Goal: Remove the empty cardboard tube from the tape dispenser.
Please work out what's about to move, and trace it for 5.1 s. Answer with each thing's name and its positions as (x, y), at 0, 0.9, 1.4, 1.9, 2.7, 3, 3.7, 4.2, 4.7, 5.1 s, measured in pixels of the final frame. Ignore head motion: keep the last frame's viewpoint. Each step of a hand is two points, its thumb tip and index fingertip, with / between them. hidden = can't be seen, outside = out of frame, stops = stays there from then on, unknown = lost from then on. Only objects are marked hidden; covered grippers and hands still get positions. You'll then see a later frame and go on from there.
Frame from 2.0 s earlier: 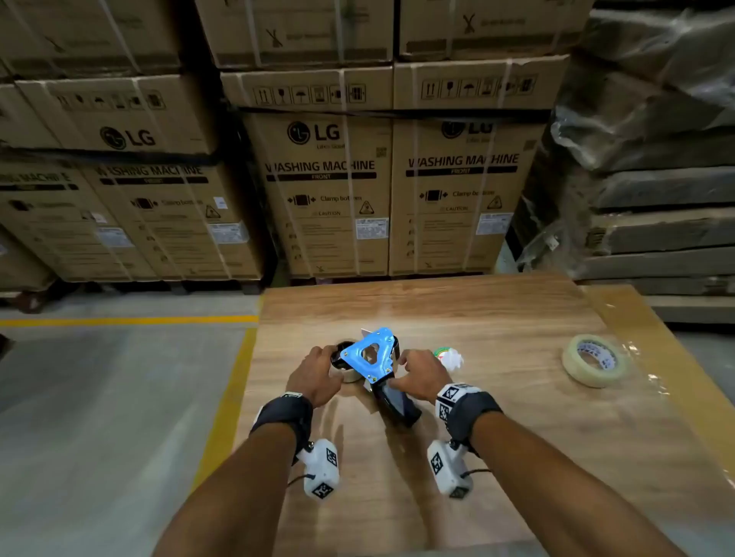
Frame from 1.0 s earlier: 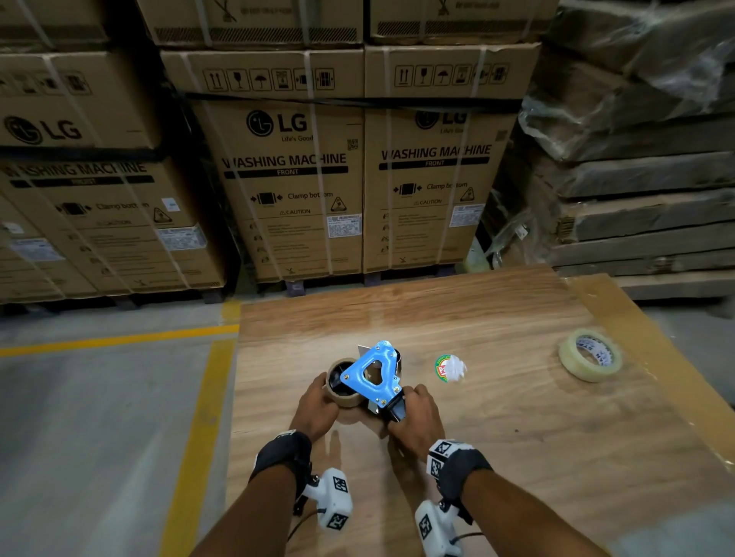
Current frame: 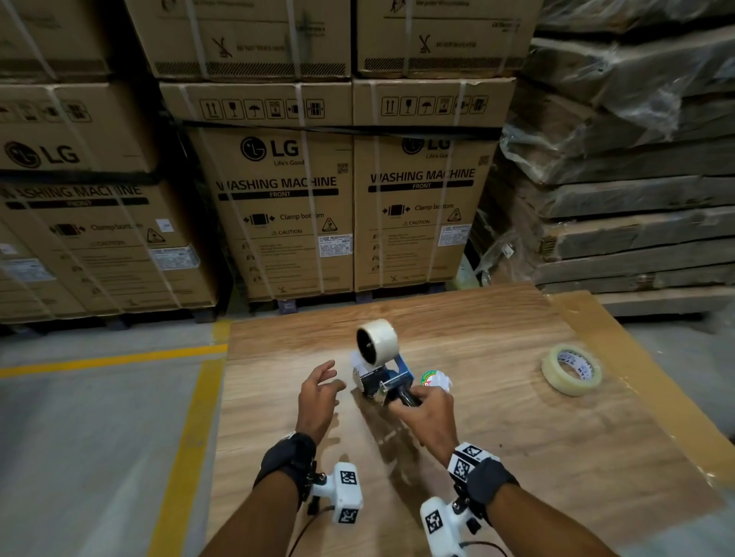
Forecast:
blue tape dispenser with black handle: (388, 377) (395, 424) (403, 433) (414, 434) stops
empty cardboard tube: (378, 341) (403, 391) (410, 394) stops
left hand: (338, 386)/(336, 364) (354, 415)/(353, 405) (359, 417)/(360, 410) (354, 393)/(358, 388) (397, 386)/(393, 386) (396, 391)/(393, 394) (399, 386)/(391, 392) (401, 382)/(395, 389) (402, 389)/(393, 394) (406, 384)/(397, 393)
right hand: (395, 408)/(407, 418) (409, 442)/(398, 455) (416, 452)/(412, 467) (430, 426)/(429, 451) (419, 387)/(424, 395) (420, 390)/(423, 393) (419, 389)/(432, 399) (421, 385)/(430, 388) (423, 389)/(432, 392) (423, 385)/(426, 392)

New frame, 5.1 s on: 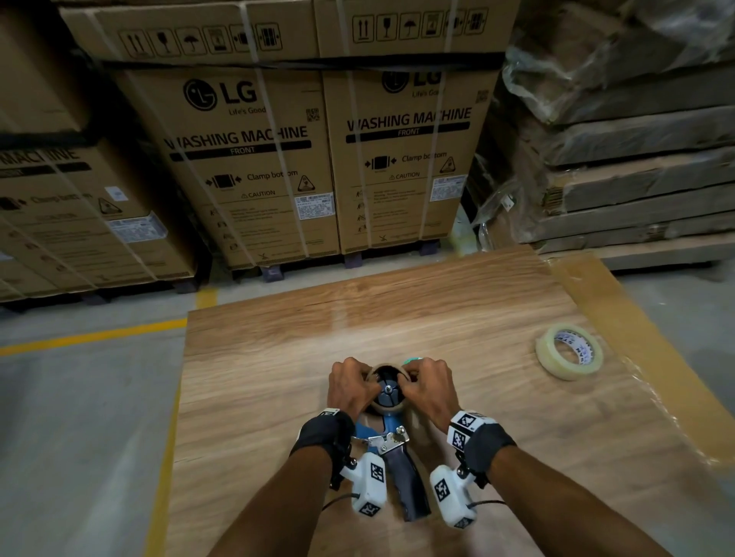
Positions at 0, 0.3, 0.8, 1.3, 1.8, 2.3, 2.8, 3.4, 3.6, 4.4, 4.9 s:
left hand: (380, 383)/(372, 390) (376, 381)/(376, 386) (371, 389)/(372, 389) (382, 388)/(372, 387) (372, 391)/(367, 399) (379, 389)/(370, 379) (382, 386)/(375, 374) (377, 395)/(364, 405) (377, 388)/(366, 393) (379, 388)/(363, 392) (374, 372)/(377, 397)
right hand: (401, 381)/(405, 387) (405, 381)/(411, 393) (409, 387)/(423, 394) (406, 394)/(410, 384) (407, 387)/(411, 365) (410, 385)/(415, 391) (402, 390)/(414, 367) (406, 395)/(417, 397) (403, 390)/(413, 398) (401, 392)/(414, 394) (387, 419)/(389, 369)

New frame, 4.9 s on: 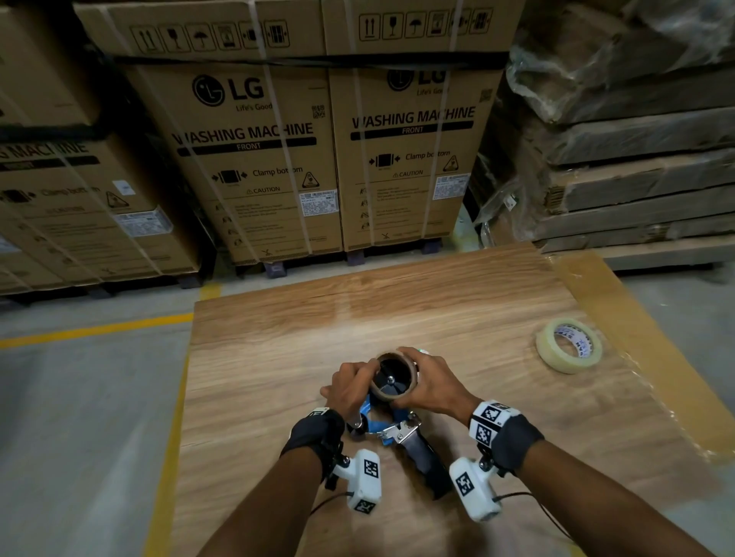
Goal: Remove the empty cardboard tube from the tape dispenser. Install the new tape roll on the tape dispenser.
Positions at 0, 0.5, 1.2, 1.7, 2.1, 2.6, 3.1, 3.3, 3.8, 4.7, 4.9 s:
blue tape dispenser with black handle: (397, 430) (398, 430) (403, 431) (402, 435) (407, 435) (417, 443) (416, 443) (419, 441) (404, 439) (390, 427) (390, 415)
empty cardboard tube: (393, 377) (393, 375) (441, 388) (525, 429) (579, 447) (602, 448) (600, 450) (596, 450) (585, 452) stops
left hand: (378, 359)/(379, 385) (381, 346)/(388, 370) (394, 382)/(399, 376) (424, 416)/(428, 401) (438, 418)/(425, 398) (446, 424)/(440, 415) (434, 418)/(427, 406) (415, 421)/(414, 406) (364, 440)/(375, 441) (335, 448)/(339, 453) (325, 416)/(335, 436)
right hand: (389, 405)/(392, 359) (389, 400)/(390, 360) (430, 406)/(445, 361) (498, 438)/(525, 402) (549, 456)/(573, 428) (569, 456)/(594, 419) (558, 456)/(593, 410) (535, 440)/(559, 393) (411, 450)/(429, 431) (390, 462)/(395, 467) (386, 449)/(390, 457)

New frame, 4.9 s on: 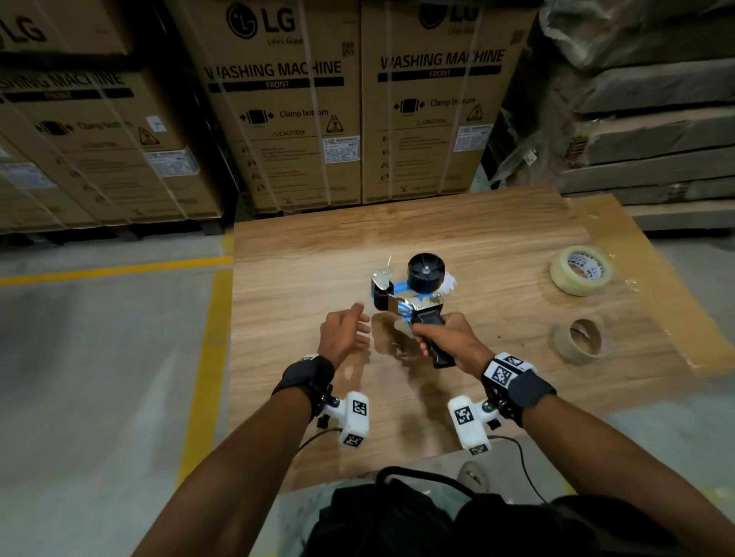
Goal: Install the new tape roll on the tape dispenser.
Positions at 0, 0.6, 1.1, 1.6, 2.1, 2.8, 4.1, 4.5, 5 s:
blue tape dispenser with black handle: (419, 306) (445, 244) (456, 243) (458, 242) (466, 242) (459, 245) (418, 313) (417, 320) (418, 306)
left hand: (362, 306)/(369, 326) (409, 236)/(413, 249) (429, 232)/(422, 246) (432, 235)/(427, 249) (437, 234)/(434, 250) (429, 243)/(429, 253) (357, 295)/(367, 316) (365, 288)/(379, 308) (414, 265)/(427, 288)
right hand: (414, 335)/(418, 341) (437, 283)/(438, 283) (448, 281)/(449, 280) (448, 282)/(449, 279) (456, 283)/(460, 281) (447, 284)/(449, 282) (414, 339)/(417, 345) (406, 342)/(416, 349) (440, 325)/(451, 343)

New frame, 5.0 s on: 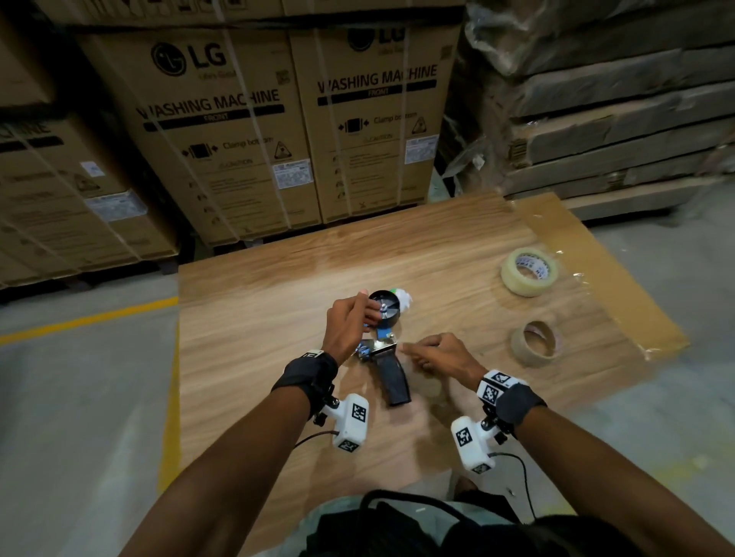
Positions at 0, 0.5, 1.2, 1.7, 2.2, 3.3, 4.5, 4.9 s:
roll of clear tape: (529, 271) (536, 262) (529, 259) (480, 261) (452, 258) (445, 258) (462, 265) (453, 267)
left hand: (359, 292)/(376, 312) (434, 265)/(447, 286) (458, 266)/(466, 283) (456, 257)/(437, 252) (434, 244)/(430, 253) (433, 241)/(425, 236) (444, 243)/(440, 248) (440, 246)/(436, 257)
right hand: (394, 349)/(409, 365) (518, 283)/(524, 274) (512, 275)/(511, 275) (472, 247)/(466, 265) (447, 250)/(437, 262) (440, 236)/(428, 250) (458, 232)/(449, 260) (448, 257)/(436, 268)

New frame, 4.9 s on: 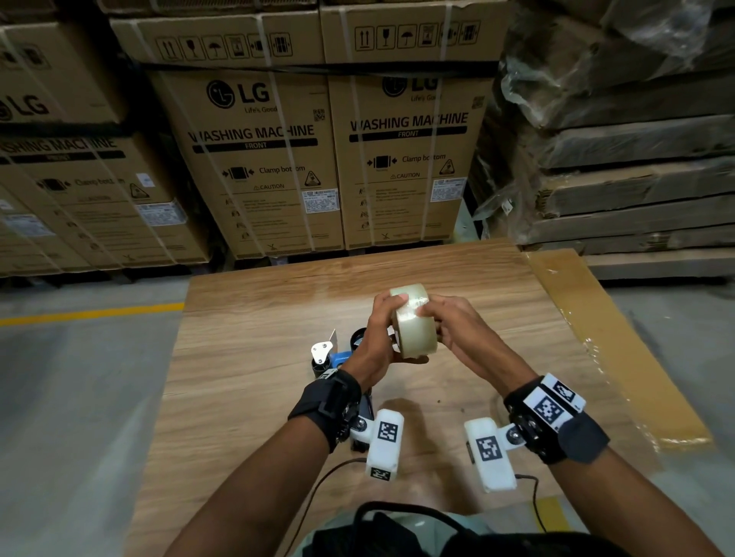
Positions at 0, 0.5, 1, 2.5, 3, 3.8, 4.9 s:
roll of clear tape: (413, 320) (414, 322) (417, 330) (417, 335) (429, 345) (437, 355) (427, 350)
left hand: (412, 296)/(414, 305) (415, 305)/(412, 299) (414, 299)/(416, 295) (397, 291)/(431, 326) (423, 321)/(417, 314) (424, 324)/(417, 329) (406, 321)/(406, 327)
right hand: (418, 309)/(407, 317) (424, 300)/(408, 311) (423, 293)/(407, 307) (427, 306)/(412, 327) (428, 312)/(417, 330) (432, 316)/(436, 349) (418, 320)/(419, 345)

